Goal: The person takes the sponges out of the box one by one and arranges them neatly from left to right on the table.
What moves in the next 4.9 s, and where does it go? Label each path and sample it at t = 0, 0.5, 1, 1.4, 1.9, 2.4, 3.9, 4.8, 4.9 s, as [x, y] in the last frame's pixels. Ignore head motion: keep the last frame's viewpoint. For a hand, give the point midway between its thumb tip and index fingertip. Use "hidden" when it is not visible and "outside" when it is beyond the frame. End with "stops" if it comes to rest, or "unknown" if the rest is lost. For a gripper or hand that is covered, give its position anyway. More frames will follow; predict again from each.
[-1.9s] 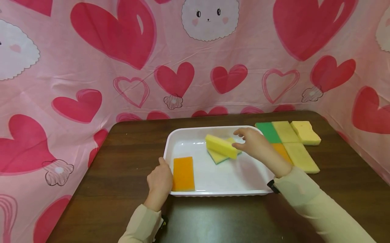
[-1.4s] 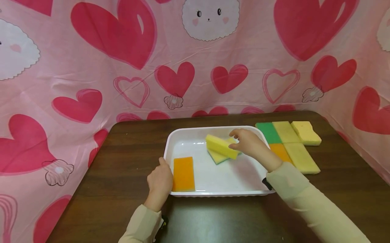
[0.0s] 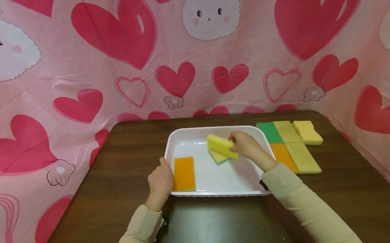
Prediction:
bright yellow sponge: [223, 146] [223, 146] [223, 146] [223, 145] [223, 143] [225, 139] [250, 132] [267, 131] [270, 131]
right hand: [231, 146] [231, 147] [231, 146] [231, 144] [232, 143] [235, 140] [263, 135] [283, 133] [285, 133]

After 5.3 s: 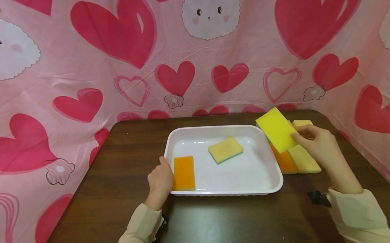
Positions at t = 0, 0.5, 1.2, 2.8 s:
bright yellow sponge: [278, 130] [292, 130] [310, 135] [328, 146]
right hand: [296, 132] [312, 133] [332, 138] [354, 152]

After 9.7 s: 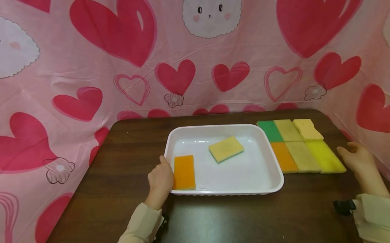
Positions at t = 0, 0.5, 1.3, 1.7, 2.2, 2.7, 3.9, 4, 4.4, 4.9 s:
right hand: [352, 146] [330, 127] [256, 125] [241, 129] [234, 137] [231, 145] [234, 153] [234, 155] stops

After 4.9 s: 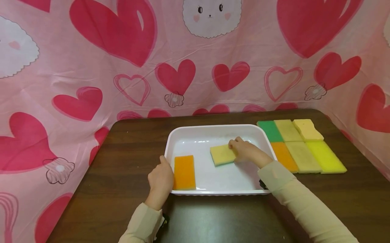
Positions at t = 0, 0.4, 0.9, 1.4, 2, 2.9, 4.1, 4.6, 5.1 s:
yellow sponge with green scouring side: [226, 154] [225, 153] [225, 151] [226, 146] [227, 142] [229, 133] [240, 127] [247, 128] [256, 130]
right hand: [233, 157] [233, 156] [233, 152] [235, 149] [235, 146] [237, 136] [250, 129] [258, 129] [268, 132]

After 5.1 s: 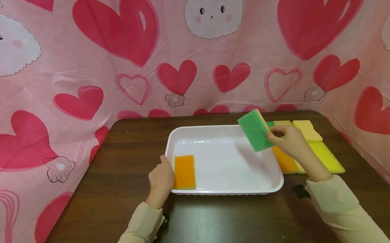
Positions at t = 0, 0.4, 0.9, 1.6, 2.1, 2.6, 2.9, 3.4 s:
yellow sponge with green scouring side: [257, 130] [263, 133] [271, 137] [279, 141] [288, 145] [291, 152] [294, 157] [299, 165]
right hand: [269, 133] [275, 136] [284, 139] [294, 144] [304, 149] [308, 156] [311, 161] [316, 169]

